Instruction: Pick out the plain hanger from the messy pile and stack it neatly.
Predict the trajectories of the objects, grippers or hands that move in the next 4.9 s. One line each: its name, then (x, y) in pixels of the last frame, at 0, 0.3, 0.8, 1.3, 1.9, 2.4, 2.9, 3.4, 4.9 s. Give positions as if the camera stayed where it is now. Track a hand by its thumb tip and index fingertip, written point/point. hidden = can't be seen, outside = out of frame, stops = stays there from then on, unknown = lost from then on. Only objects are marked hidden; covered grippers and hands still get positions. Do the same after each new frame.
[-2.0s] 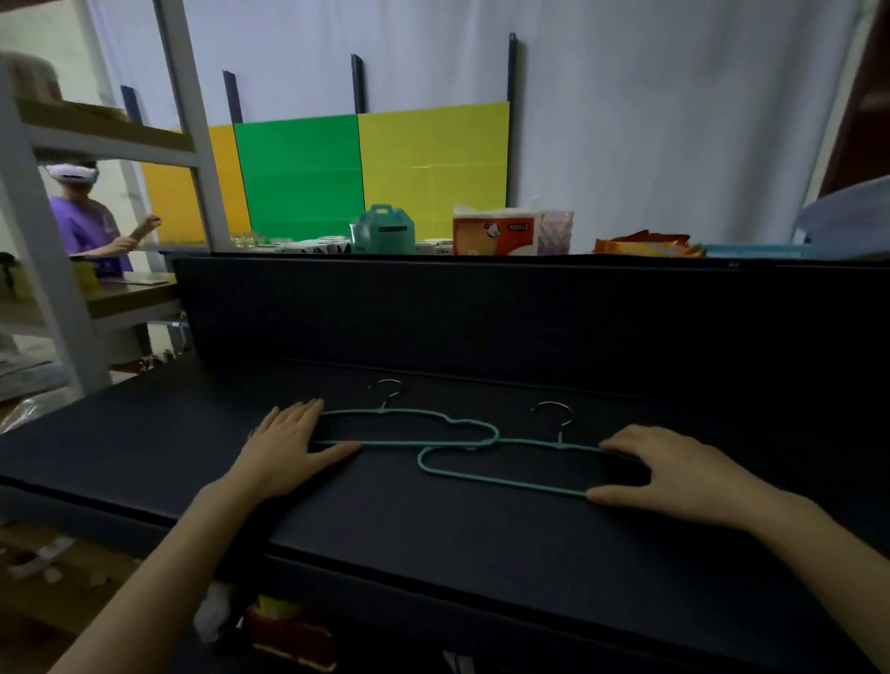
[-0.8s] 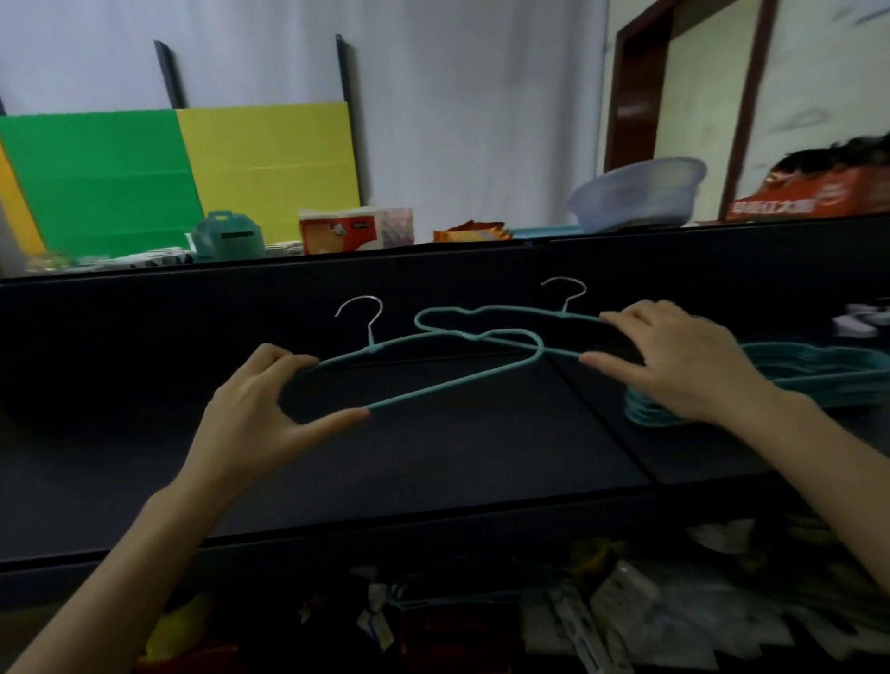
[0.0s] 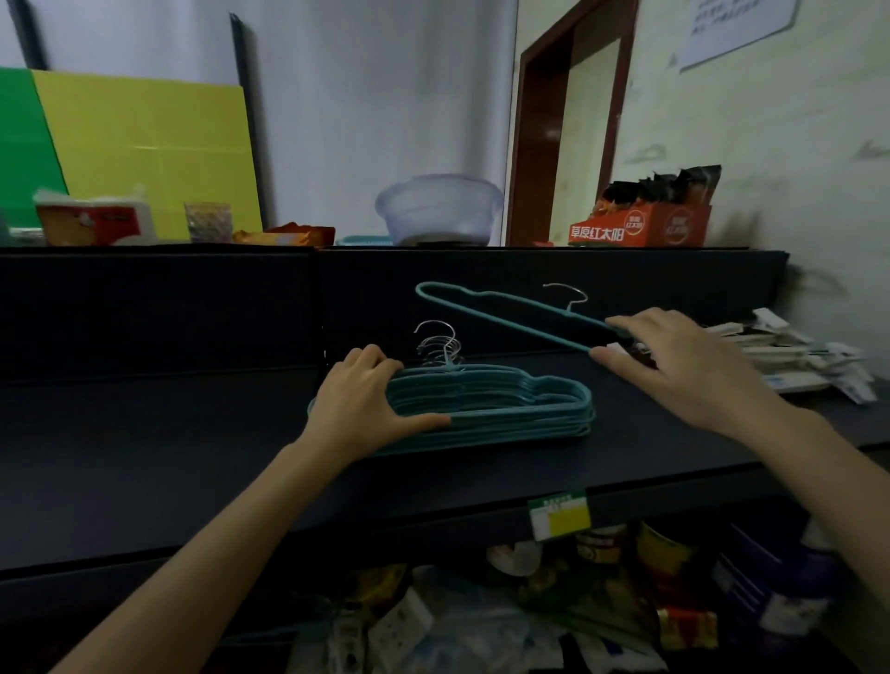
teal plain hanger: (542, 321) (505, 356) (442, 387) (454, 392) (457, 395) stops
left hand: (455, 417)/(406, 360) (448, 406)/(405, 362) (320, 380)/(340, 385) (351, 409)/(331, 412) (360, 422)/(353, 419) (356, 418)/(356, 406) (360, 419)/(359, 403) (369, 421)/(349, 421) (311, 351)/(383, 382)
right hand: (596, 349)/(603, 311) (556, 370)/(556, 327) (485, 402)/(481, 351) (553, 391)/(553, 397) (557, 400)/(559, 388) (556, 396)/(558, 388) (559, 392)/(562, 388) (556, 403)/(564, 394) (594, 339)/(536, 369)

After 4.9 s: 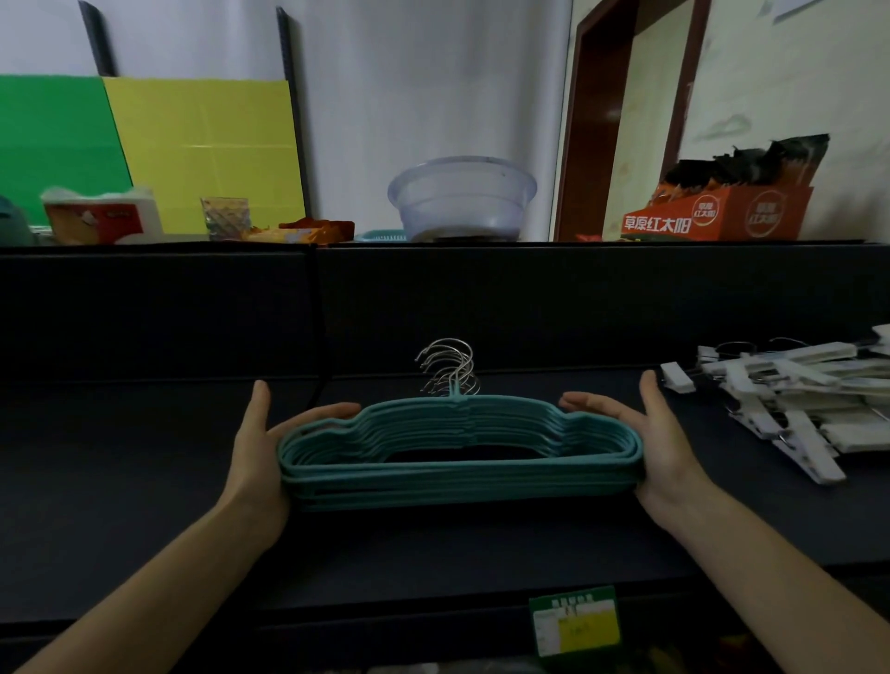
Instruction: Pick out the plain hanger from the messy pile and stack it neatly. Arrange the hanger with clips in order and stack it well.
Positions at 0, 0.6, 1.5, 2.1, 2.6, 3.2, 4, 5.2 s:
teal plain hanger: (459, 431) (461, 431) (461, 429) (460, 425) (460, 419) (461, 424) (466, 422) (464, 407)
stack of teal hangers: (460, 454) (461, 454) (460, 451) (461, 446) (461, 443) (460, 445) (455, 448) (381, 436)
left hand: (271, 375)/(363, 413) (256, 380)/(357, 422) (335, 462)/(340, 455) (344, 447)/(343, 434) (335, 446)/(325, 434) (324, 450)/(307, 459) (290, 387)/(354, 423) (496, 308)/(530, 300)
right hand: (638, 368)/(559, 402) (652, 367)/(564, 408) (589, 447)/(594, 444) (582, 435)/(584, 431) (580, 437)/(578, 428) (590, 436)/(585, 428) (633, 378)/(559, 406) (672, 369)/(650, 372)

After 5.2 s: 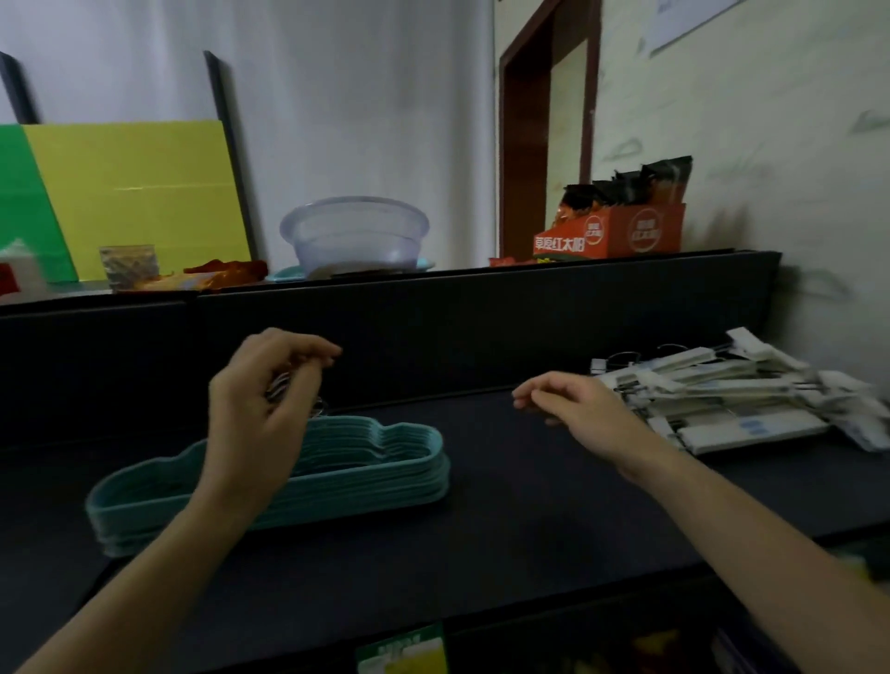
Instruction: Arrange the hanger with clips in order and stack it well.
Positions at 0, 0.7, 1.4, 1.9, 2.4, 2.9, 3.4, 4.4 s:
white clip hanger: hidden (658, 365) (740, 358) (770, 302) (792, 287) (804, 269) (738, 269) (646, 410)
white clip hanger: hidden (687, 373) (687, 373) (815, 359) (804, 360) (802, 342) (609, 357) (558, 398)
left hand: (318, 354)/(345, 345) (583, 362)/(567, 372) (681, 362)/(651, 365) (795, 377)/(757, 356) (786, 373)/(741, 364) (778, 348)/(744, 334) (582, 362)/(569, 355) (528, 410)/(521, 384)
right hand: (531, 391)/(509, 396) (676, 354)/(660, 357) (762, 354)/(746, 357) (800, 297)/(780, 295) (824, 283)/(804, 280) (837, 271)/(817, 269) (774, 272)/(754, 268) (686, 398)/(661, 387)

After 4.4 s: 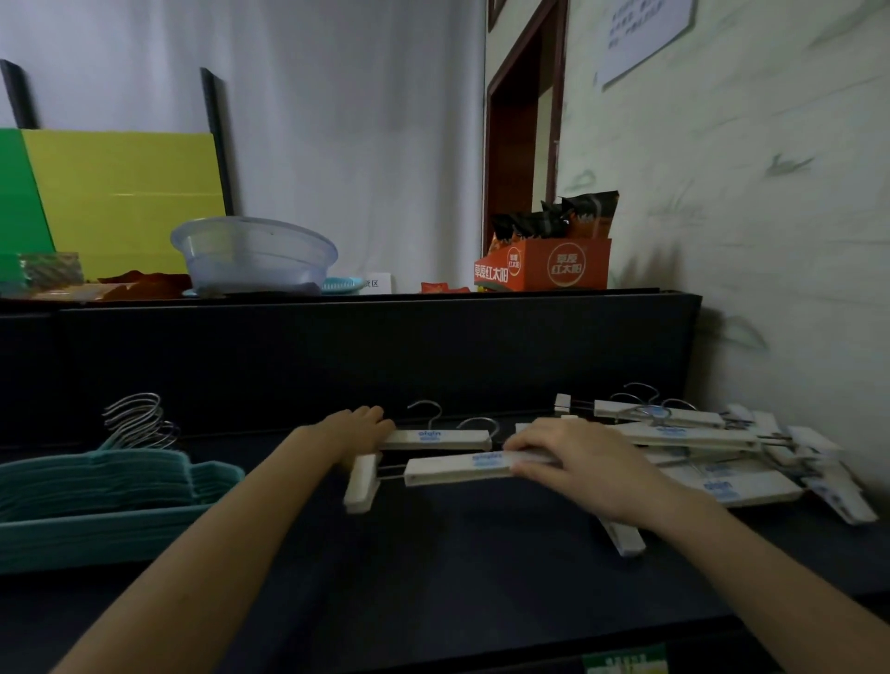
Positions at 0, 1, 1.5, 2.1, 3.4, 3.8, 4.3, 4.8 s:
white clip hanger: (481, 464) (421, 468) stops
white clip hanger: (676, 435) (676, 435) (664, 432) (717, 366) (484, 544) (438, 540) (449, 505) (449, 505)
white clip hanger: (723, 491) (723, 491) (723, 491) (745, 488) (440, 497) stops
white clip hanger: (656, 413) (656, 413) (656, 413) (656, 413) (656, 413) (656, 413) (640, 412) (635, 414)
left hand: (385, 452)/(391, 422) (410, 409)/(408, 405) (655, 453)/(641, 454) (735, 500)/(717, 461) (411, 506)/(417, 479) (396, 454)/(401, 453) (548, 441)/(550, 440) (664, 458)/(640, 446)
right hand: (503, 456)/(493, 440) (489, 428)/(474, 412) (682, 445)/(682, 438) (742, 378)/(731, 368) (500, 551)/(485, 518) (451, 540)/(443, 503) (614, 412)/(598, 408) (669, 421)/(676, 426)

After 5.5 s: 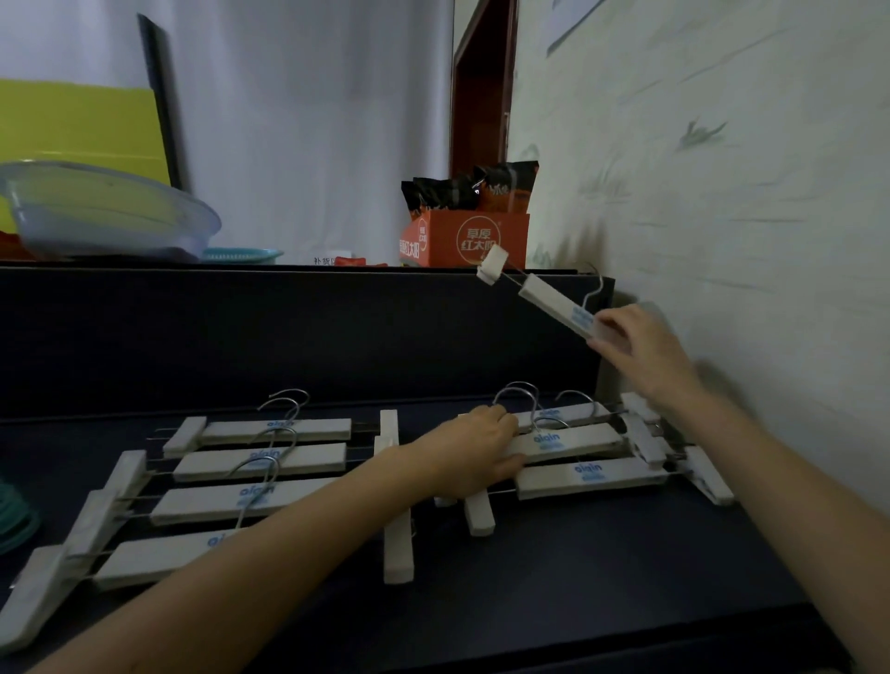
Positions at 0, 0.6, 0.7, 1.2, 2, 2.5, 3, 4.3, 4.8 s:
white clip hanger: (548, 443) (424, 388) (323, 441) (147, 635) outside (347, 654) stops
white clip hanger: (577, 317) (551, 274) (532, 295) (474, 347) (500, 387) (569, 372) (593, 371) (572, 428) (572, 428)
white clip hanger: (590, 475) (590, 475) (590, 475) (590, 475) (590, 475) (590, 475) (590, 472) (622, 558) (626, 556)
white clip hanger: (552, 416) (552, 416) (552, 416) (552, 416) (552, 416) (552, 416) (552, 416) (562, 474) (570, 469)
left hand: (526, 453)/(518, 427) (398, 406)/(409, 368) (294, 477)/(320, 430) (111, 650)/(183, 604) outside/(196, 591) (456, 484)/(451, 438) (570, 480)/(556, 414) (528, 477)/(530, 471) (530, 478)/(535, 475)
right hand: (587, 340)/(593, 315) (565, 295)/(568, 259) (544, 313)/(546, 285) (475, 361)/(480, 337) (504, 405)/(510, 383) (582, 384)/(582, 371) (609, 379)/(603, 365) (650, 510)/(619, 472) (670, 595)/(629, 508)

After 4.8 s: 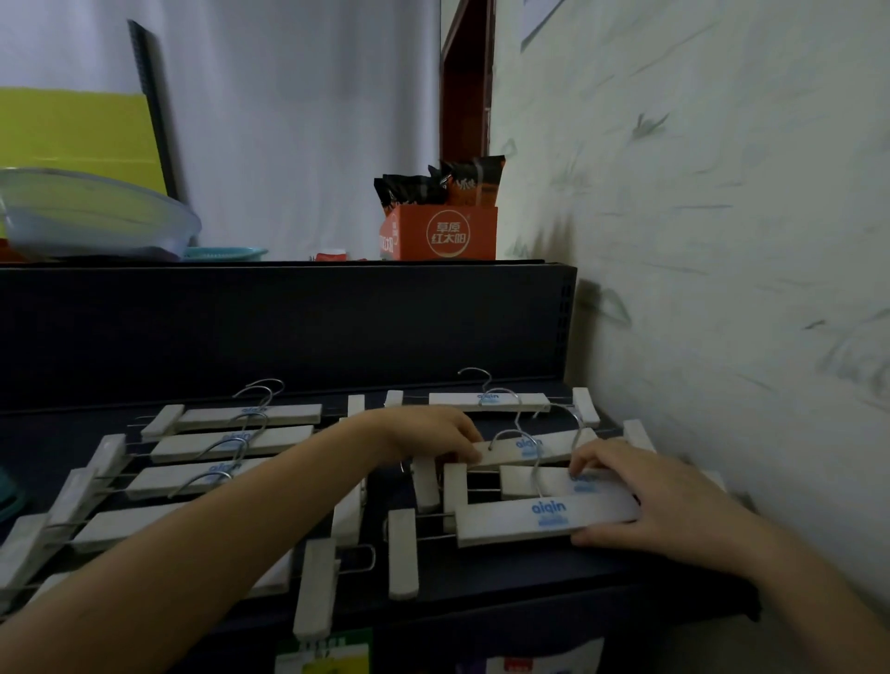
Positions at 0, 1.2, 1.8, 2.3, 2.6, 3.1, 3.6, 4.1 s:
white clip hanger: (548, 514) (542, 479) (503, 430) (507, 427) (508, 416) (552, 339) (511, 389) (511, 394)
white clip hanger: (573, 481) (573, 481) (573, 481) (515, 451) (520, 451) (536, 441) stops
white clip hanger: (528, 447) (495, 415) (481, 413) stops
left hand: (480, 453)/(488, 451) (460, 427)/(469, 403) (431, 422)/(446, 410) (455, 448)/(471, 428) (468, 474)/(480, 463) (456, 449)/(461, 460) (461, 444)/(470, 457) (461, 440)/(475, 450)
right hand: (577, 544)/(560, 475) (564, 507)/(564, 459) (515, 460)/(522, 432) (521, 448)/(517, 413) (519, 439)/(519, 409) (572, 383)/(547, 375) (537, 403)/(527, 416) (553, 422)/(524, 424)

